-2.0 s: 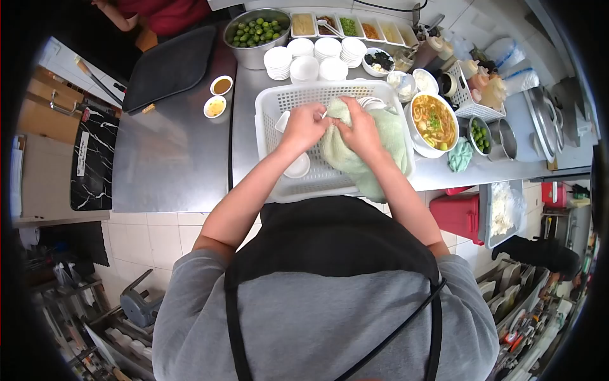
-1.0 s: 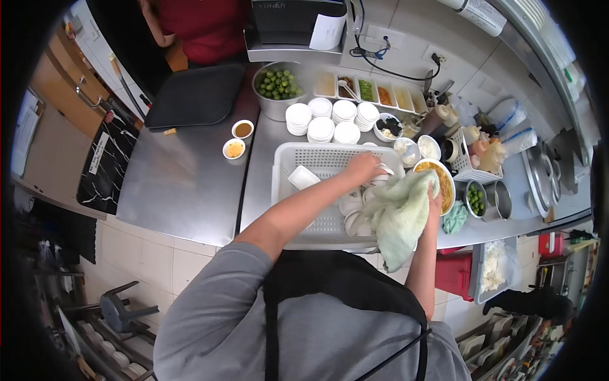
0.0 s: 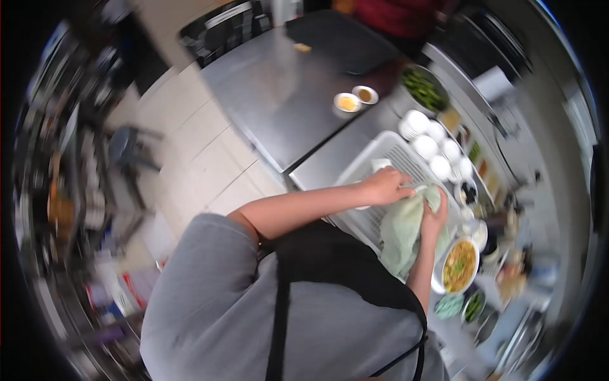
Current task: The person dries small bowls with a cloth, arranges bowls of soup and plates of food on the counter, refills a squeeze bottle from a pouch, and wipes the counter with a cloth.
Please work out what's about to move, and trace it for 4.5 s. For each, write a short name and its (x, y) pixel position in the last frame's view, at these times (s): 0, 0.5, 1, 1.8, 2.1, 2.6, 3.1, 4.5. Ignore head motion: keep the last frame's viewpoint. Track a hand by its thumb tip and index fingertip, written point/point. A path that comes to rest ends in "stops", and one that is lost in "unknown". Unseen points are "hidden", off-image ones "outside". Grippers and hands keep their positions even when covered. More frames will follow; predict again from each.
light green cloth: (404, 229) (403, 210) (413, 222) (401, 239) (401, 246) (403, 238) (446, 280) (409, 243)
small white bowl: (420, 191) (412, 184) (433, 191) (418, 199) (411, 212) (403, 197) (372, 195) (372, 195)
small white bowl: hidden hidden hidden (442, 212) (442, 212) (442, 212) (442, 212) (415, 191)
left hand: (409, 191)/(409, 181) (173, 303)/(173, 311) (354, 148)/(358, 136) (410, 186)/(411, 181) (410, 200)/(410, 195) (407, 191)/(411, 189) (373, 196)/(379, 195) (423, 224)/(430, 219)
right hand: (424, 201)/(436, 185) (416, 184)/(426, 173) (438, 195)/(444, 188) (424, 219)/(430, 208) (408, 216)/(423, 203) (426, 204)/(424, 204) (482, 284)/(482, 265) (418, 203)/(433, 193)

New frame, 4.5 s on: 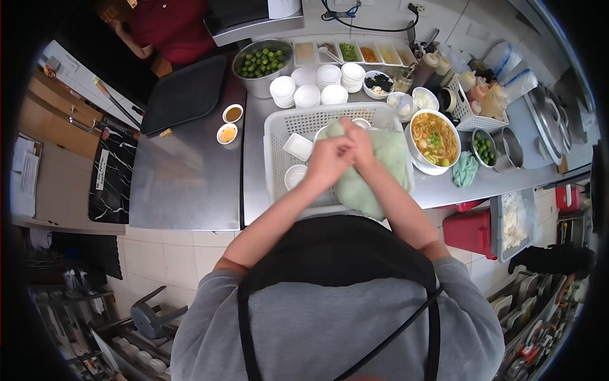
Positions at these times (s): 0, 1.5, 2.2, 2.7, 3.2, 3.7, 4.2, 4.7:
light green cloth: (369, 173) (354, 169) (388, 153) (358, 173) (379, 160) (352, 174) (393, 164) (366, 156)
small white bowl: (325, 137) (322, 141) (298, 179) (298, 179) hidden hidden hidden hidden
small white bowl: hidden (357, 123) (349, 113) (312, 150) (294, 176) (294, 176) hidden hidden
small white bowl: hidden hidden hidden (347, 131) (347, 131) (329, 147) (299, 177) (299, 177)
small white bowl: hidden hidden hidden hidden hidden (351, 129) (351, 129) (353, 112)
left hand: (353, 154)/(355, 144) (312, 139)/(316, 129) (340, 112)/(342, 108) (307, 143)/(310, 134) (328, 172)/(323, 154) (329, 151)/(330, 133) (310, 148)/(314, 136) (341, 119)/(344, 109)
right hand: (340, 141)/(342, 120) (336, 136)/(344, 121) (420, 128)/(417, 119) (340, 139)/(350, 131) (403, 123)/(402, 120) (338, 144)/(341, 125) (407, 130)/(407, 124) (372, 121)/(378, 103)

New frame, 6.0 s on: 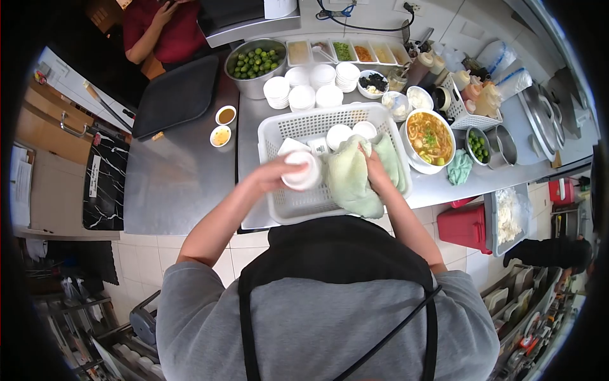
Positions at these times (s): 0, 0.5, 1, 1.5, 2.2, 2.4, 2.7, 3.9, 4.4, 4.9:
light green cloth: (354, 176) (345, 176) (399, 157) (364, 161) (393, 159) (383, 151) (368, 152) (382, 158) (360, 161) (406, 164)
stack of small white bowls: (302, 170) (248, 111) (252, 99) stops
small white bowl: (340, 136) (340, 136) (340, 136) (350, 119) (313, 179) (313, 179) (313, 179) hidden hidden hidden
small white bowl: hidden hidden hidden hidden (340, 137) (342, 137) (334, 128) (312, 181) (312, 181) hidden
small white bowl: hidden hidden hidden hidden hidden hidden hidden (341, 140) (346, 124) (311, 178)
left hand: (306, 164)/(311, 154) (245, 103)/(247, 108) (309, 113)/(307, 110) (345, 121)/(343, 119) (329, 148)/(325, 142) (334, 138)/(333, 129) (321, 124)/(324, 119) (331, 143)/(325, 138) (346, 129)/(345, 118) (313, 160)/(320, 152)
right hand: (357, 145)/(350, 145) (358, 163)/(362, 140) (431, 140)/(419, 131) (359, 132)/(376, 105) (418, 127)/(409, 124) (415, 126)/(412, 119) (388, 122)/(388, 111) (402, 130)/(401, 122) (356, 131)/(365, 106) (427, 135)/(422, 125)

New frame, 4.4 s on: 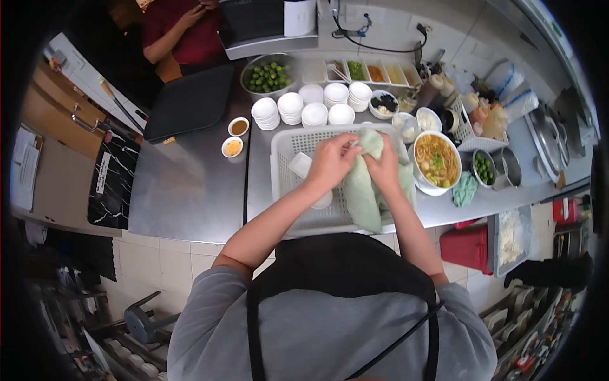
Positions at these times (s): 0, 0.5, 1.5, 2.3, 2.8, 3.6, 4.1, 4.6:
light green cloth: (368, 181) (412, 186) (362, 185) (395, 176) (359, 202) (388, 187) (416, 196) (393, 170)
small white bowl: (358, 145) (320, 195) (320, 195) hidden hidden hidden hidden hidden
small white bowl: hidden (361, 204) (345, 155) (319, 198) (319, 198) hidden hidden hidden
small white bowl: hidden hidden hidden (349, 163) (327, 174) hidden hidden hidden
short stack of small white bowls: hidden hidden hidden hidden hidden (322, 146) (314, 91) (310, 89)
small white bowl: hidden hidden hidden (348, 186) (348, 186) (348, 186) (348, 186) (343, 170)
left hand: (358, 150)/(357, 139) (323, 178)/(330, 170) (344, 158)/(341, 153) (340, 162)/(344, 158) (322, 175)/(322, 175) (322, 160)/(330, 132) (316, 100)/(323, 76) (335, 162)/(336, 162)
right hand: (366, 152)/(377, 127) (434, 158)/(430, 148) (357, 155)/(367, 143) (412, 152)/(418, 136) (343, 177)/(350, 162) (407, 165)/(405, 157) (446, 178)/(440, 168) (407, 170)/(415, 150)

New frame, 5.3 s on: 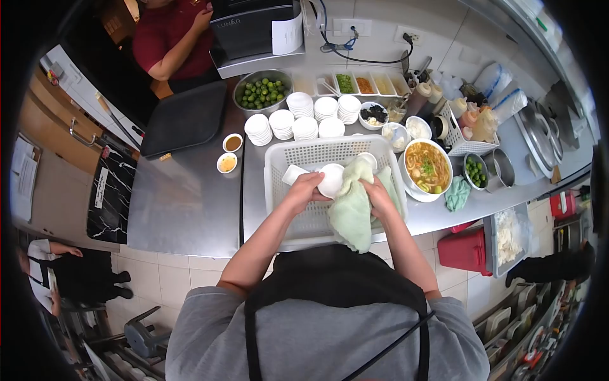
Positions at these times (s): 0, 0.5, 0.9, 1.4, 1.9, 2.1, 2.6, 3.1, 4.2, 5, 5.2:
light green cloth: (354, 205) (356, 207) (403, 202) (422, 220) (393, 195) (374, 188) (399, 193) (446, 218) (361, 208) (355, 209) (364, 207)
small white bowl: (332, 180) (339, 178) (341, 142) (334, 123) (327, 106) stops
small white bowl: (366, 162) (366, 162) (366, 162) (366, 162) (348, 159) (367, 151) (288, 114) (284, 122) stops
short stack of small white bowls: hidden hidden hidden (376, 178) hidden hidden hidden (379, 187) (344, 172) stops
small white bowl: hidden hidden hidden hidden hidden hidden hidden hidden (310, 195) (320, 222) (320, 222)
small white bowl: hidden hidden hidden hidden hidden hidden hidden hidden hidden (336, 179) (329, 208)
left hand: (322, 173)/(330, 177) (335, 174)/(340, 176) (337, 134)/(338, 127) (350, 122)/(346, 118) (336, 158)/(343, 149) (359, 155)/(358, 153) (295, 116)/(296, 108) (381, 198)/(379, 172) (306, 182)/(315, 172) (329, 178)/(334, 169) (317, 191)/(323, 185)
right hand: (356, 181)/(353, 170) (357, 172)/(362, 166) (427, 176)/(421, 169) (445, 197)/(441, 188) (410, 175)/(414, 161) (380, 168)/(394, 141) (414, 158)/(415, 148) (467, 184)/(463, 171) (361, 176)/(365, 163) (346, 180)/(352, 163) (364, 181)/(369, 170)

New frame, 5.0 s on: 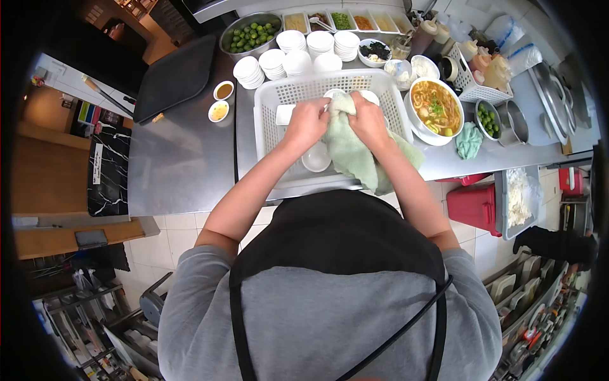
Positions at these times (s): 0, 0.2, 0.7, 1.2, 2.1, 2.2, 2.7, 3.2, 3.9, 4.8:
light green cloth: (356, 148) (366, 145) (378, 134) (365, 151) (358, 154) (360, 153) (374, 134) (363, 146) (359, 140) (370, 142)
small white bowl: (329, 110) (324, 145) (314, 157) (314, 157) hidden hidden hidden hidden hidden hidden
small white bowl: hidden hidden (343, 99) (327, 146) (315, 157) (315, 157) hidden hidden hidden hidden
small white bowl: hidden hidden hidden hidden (328, 125) (322, 145) (315, 154) hidden hidden hidden
small white bowl: hidden hidden hidden hidden hidden hidden (345, 96) (315, 153) (315, 154) hidden
left hand: (324, 112)/(329, 102) (313, 129)/(320, 122) (329, 93)/(330, 91) (321, 132)/(326, 125) (325, 121)/(330, 113) (315, 134)/(320, 127) (335, 94)/(335, 88) (313, 141)/(319, 133) (341, 96)/(345, 84) (256, 102)/(262, 95)
right hand: (344, 115)/(350, 96) (365, 115)/(370, 104) (395, 96)/(407, 85) (356, 127)/(360, 115) (349, 122)/(353, 111) (347, 123)/(352, 109) (386, 96)/(395, 78) (359, 116)/(363, 101) (355, 100)/(363, 83) (376, 112)/(380, 96)

